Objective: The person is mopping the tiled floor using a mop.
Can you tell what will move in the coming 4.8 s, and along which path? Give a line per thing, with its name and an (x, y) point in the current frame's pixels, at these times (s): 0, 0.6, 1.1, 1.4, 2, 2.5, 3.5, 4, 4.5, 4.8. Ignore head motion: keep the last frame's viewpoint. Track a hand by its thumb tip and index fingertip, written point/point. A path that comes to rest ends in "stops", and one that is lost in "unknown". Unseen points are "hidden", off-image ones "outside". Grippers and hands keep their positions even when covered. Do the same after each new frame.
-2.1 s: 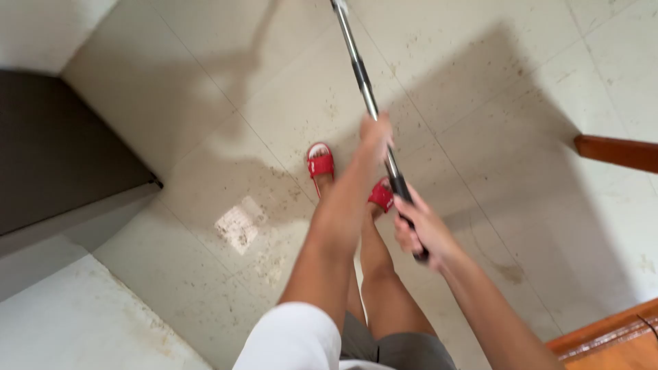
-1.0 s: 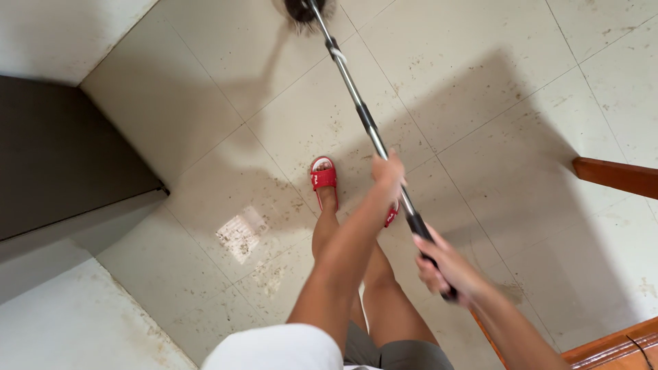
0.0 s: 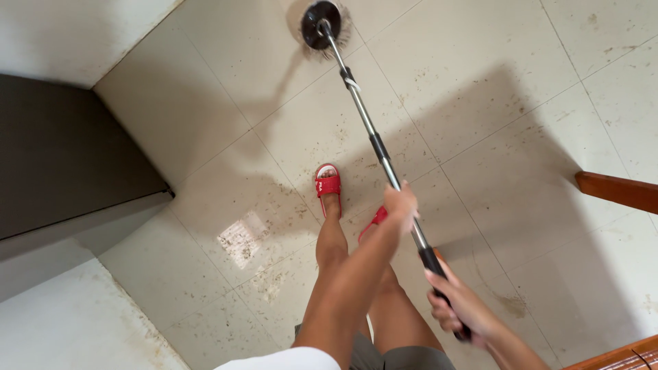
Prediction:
spin mop with silver and black handle: (378, 146) (379, 143) (360, 94) (389, 148) (354, 114) (397, 157) (377, 118) (371, 120) (370, 119) (385, 109)
left hand: (405, 183)/(403, 189) (403, 179)/(399, 185) (386, 129)/(382, 135) (418, 183)/(415, 189) (380, 147)/(378, 153) (427, 192)/(424, 197) (404, 153)/(404, 163) (402, 157)/(400, 164) (397, 151)/(395, 158) (422, 142)/(418, 147)
right hand: (426, 272)/(425, 253) (421, 267)/(412, 256) (400, 206)/(393, 199) (444, 268)/(429, 262) (399, 220)/(391, 213) (455, 279)/(442, 273) (421, 233)/(410, 230) (411, 234)/(401, 231) (405, 232)/(396, 231) (439, 227)/(433, 222)

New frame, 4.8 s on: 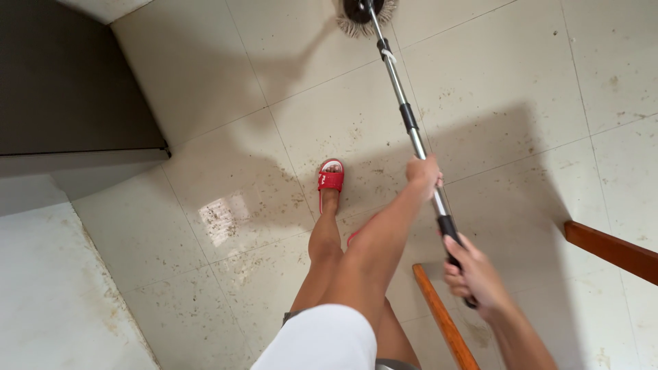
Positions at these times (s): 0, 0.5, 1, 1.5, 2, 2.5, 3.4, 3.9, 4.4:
spin mop with silver and black handle: (408, 117) (417, 127) (405, 148) (406, 127) (413, 125) (415, 151) (407, 131) (412, 143) (407, 149)
left hand: (433, 156)/(429, 161) (446, 171)/(434, 181) (425, 181)/(421, 186) (421, 155)/(420, 170) (423, 154)/(431, 172) (430, 177)/(431, 190) (422, 155)/(421, 168) (428, 169)/(424, 181) (426, 173)/(425, 186)
right hand: (448, 240)/(439, 235) (451, 275)/(462, 253) (431, 276)/(444, 250) (431, 247)/(440, 220) (455, 254)/(450, 227) (451, 277)/(455, 251) (436, 249)/(443, 223) (446, 263)/(452, 238) (448, 272)/(455, 246)

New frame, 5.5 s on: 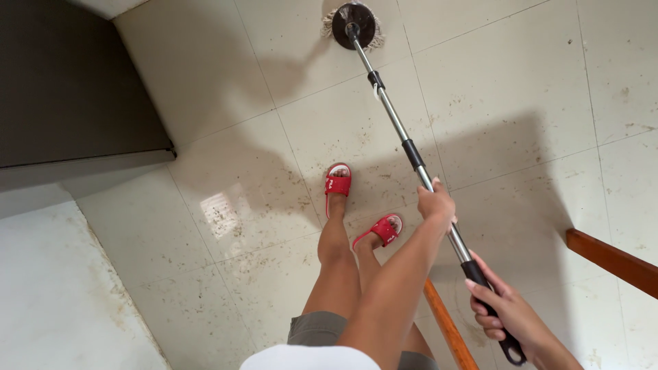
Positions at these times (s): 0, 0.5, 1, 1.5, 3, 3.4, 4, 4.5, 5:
spin mop with silver and black handle: (412, 154) (397, 121) (378, 104) (378, 134) (368, 69) (376, 89) (368, 81) (347, 52) (358, 64)
left hand: (435, 177)/(435, 189) (421, 144)/(418, 157) (401, 129)/(398, 139) (405, 157)/(402, 167) (401, 93)/(400, 106) (413, 111)/(412, 122) (405, 101)/(404, 112) (385, 72)/(389, 83) (395, 83)/(397, 94)
right hand: (466, 280)/(474, 252) (444, 243)/(449, 219) (426, 219)/(433, 194) (433, 251)/(438, 227) (434, 167)/(433, 155) (456, 181)/(456, 167) (444, 170)/(445, 156) (416, 133)/(418, 120) (431, 144)/(437, 131)

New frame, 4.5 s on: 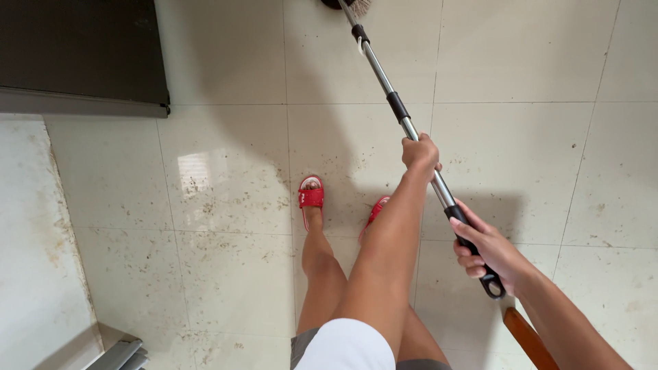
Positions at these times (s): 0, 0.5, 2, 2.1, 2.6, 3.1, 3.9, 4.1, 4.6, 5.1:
spin mop with silver and black handle: (398, 107) (404, 121) (413, 147) (408, 138) (405, 137) (393, 124) (389, 124) (393, 143) (382, 127) (377, 153)
left hand: (424, 134)/(422, 144) (431, 149)/(427, 157) (434, 166)/(436, 176) (428, 157)/(431, 167) (425, 157)/(426, 167) (413, 142)/(414, 151) (412, 145)/(413, 154) (418, 162)/(416, 170) (405, 148)/(403, 155) (403, 171)/(399, 175)
right hand: (452, 221)/(451, 201) (462, 235)/(464, 216) (490, 282)/(484, 254) (475, 270)/(474, 242) (465, 271)/(468, 242) (450, 251)/(457, 222) (445, 252)/(451, 225) (457, 278)/(461, 250) (440, 255)/(445, 226) (446, 284)/(451, 253)

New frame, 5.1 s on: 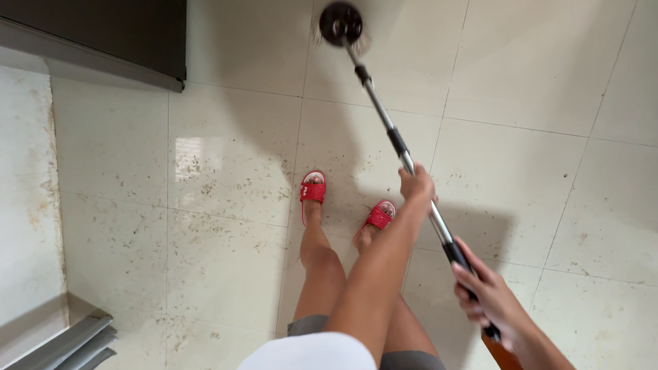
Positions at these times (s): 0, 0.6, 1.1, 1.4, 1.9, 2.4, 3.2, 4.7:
spin mop with silver and black handle: (398, 142) (400, 150) (399, 147) (395, 131) (403, 162) (381, 113) (374, 122) (392, 172)
left hand: (418, 164)/(411, 169) (422, 172)/(418, 179) (420, 168)/(416, 175) (415, 153)/(409, 159) (427, 184)/(420, 188) (404, 133)/(400, 140) (396, 143)/(394, 149) (418, 195)/(416, 202)
right hand: (453, 265)/(458, 241) (458, 280)/(461, 257) (454, 274)/(460, 250) (447, 249)/(451, 226) (473, 295)/(473, 268) (433, 232)/(437, 206) (422, 237)/(428, 212) (454, 308)/(458, 280)

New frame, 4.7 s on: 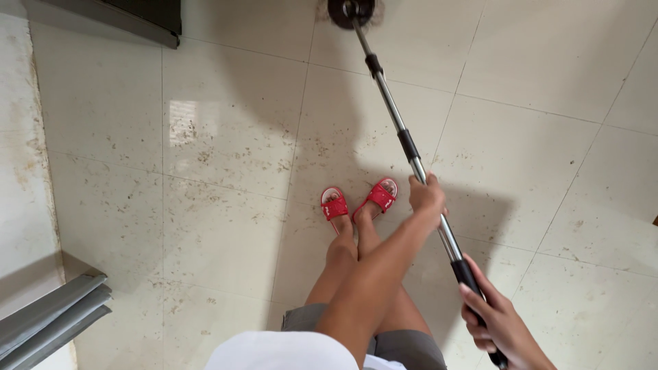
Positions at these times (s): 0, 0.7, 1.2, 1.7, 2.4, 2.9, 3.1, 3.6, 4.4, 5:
spin mop with silver and black handle: (408, 145) (402, 121) (388, 100) (385, 97) (376, 87) (386, 139) (373, 103) (384, 129) (392, 115) (383, 93)
left hand: (431, 172)/(426, 179) (424, 147)/(418, 153) (409, 124)/(406, 133) (407, 122)/(407, 132) (398, 110)/(398, 121) (411, 163)/(408, 171) (396, 127)/(396, 136) (409, 153)/(407, 161) (420, 136)/(391, 123) (410, 127)/(375, 101)
right hand: (462, 284)/(466, 257) (451, 258)/(458, 230) (432, 228)/(441, 202) (430, 224)/(440, 198) (418, 220)/(427, 189) (438, 277)/(443, 248) (417, 233)/(427, 206) (432, 266)/(441, 237) (460, 273)/(462, 233) (444, 251)/(437, 208)

